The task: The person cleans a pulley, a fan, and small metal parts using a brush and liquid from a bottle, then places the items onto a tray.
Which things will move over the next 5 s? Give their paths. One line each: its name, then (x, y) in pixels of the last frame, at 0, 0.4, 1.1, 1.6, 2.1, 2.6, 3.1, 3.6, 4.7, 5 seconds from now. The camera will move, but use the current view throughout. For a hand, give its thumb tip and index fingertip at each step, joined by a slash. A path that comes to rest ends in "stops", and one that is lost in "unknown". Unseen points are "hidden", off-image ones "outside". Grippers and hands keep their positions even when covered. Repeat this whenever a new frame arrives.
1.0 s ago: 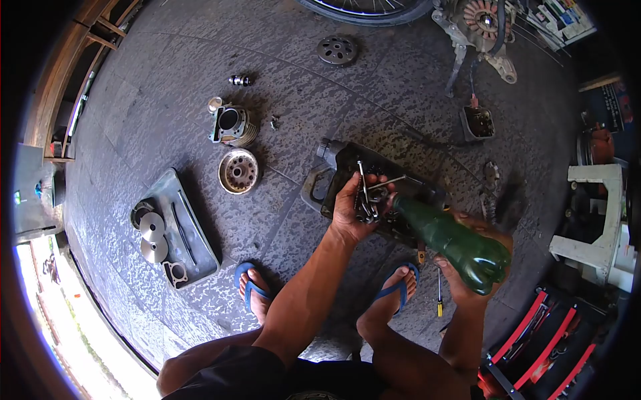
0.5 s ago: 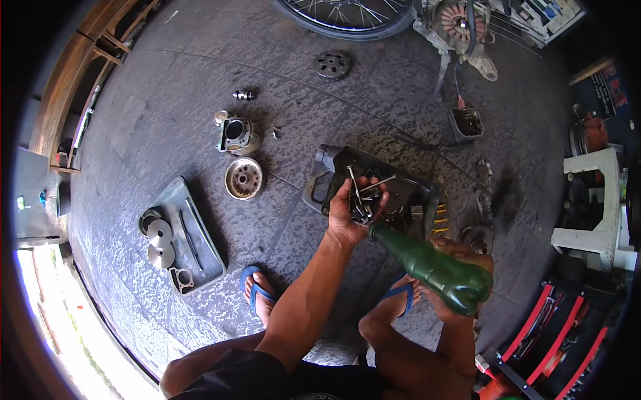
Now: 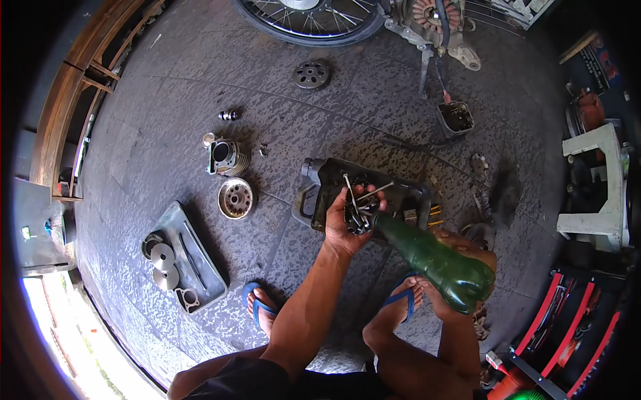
green plastic bottle: (439, 262) (440, 230) (462, 213) (468, 213) stops
handful of engine valves and metal parts: (361, 209) (365, 217) (358, 213) (360, 209) (352, 189) (203, 245) (182, 239) (192, 249) stops
left hand: (346, 186)/(360, 186) (348, 191)/(365, 199) (344, 187)/(359, 192) (347, 181)/(361, 186) (343, 154)/(358, 164) (181, 233)/(189, 229) (166, 240)/(173, 236) (179, 247)/(185, 247) (184, 188)/(183, 183) (343, 226)/(346, 213)
right hand: (409, 282)/(451, 247) (410, 249)/(455, 214) (476, 219)/(482, 206) (469, 205)/(461, 203) (475, 257)/(451, 256) (452, 277)/(430, 280) (455, 273)/(431, 275) (457, 275)/(435, 277) (438, 253)/(434, 254) (413, 242)/(429, 233)

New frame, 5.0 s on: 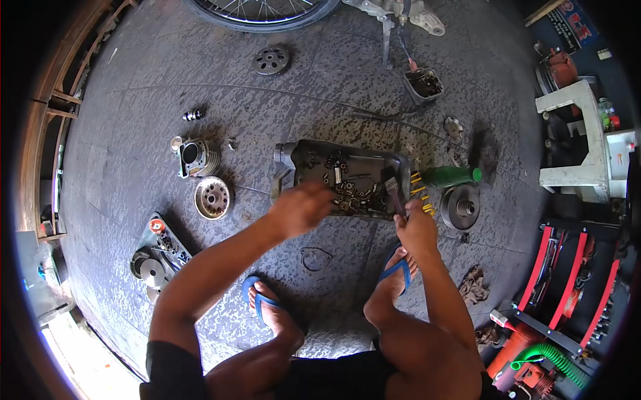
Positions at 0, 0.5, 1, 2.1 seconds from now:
flat paintbrush: (395, 196) (402, 198) (409, 161) (409, 161)
pile of small nuts, bolts and springs: (353, 190) (344, 168) (347, 180) (320, 168)
left hand: (324, 207)/(325, 193) (375, 207)/(384, 184) (332, 183)/(319, 167) (316, 167)/(315, 170)
right hand: (399, 213)/(412, 201) (401, 191)/(404, 191) (425, 162)/(431, 158) (327, 196)/(317, 169)

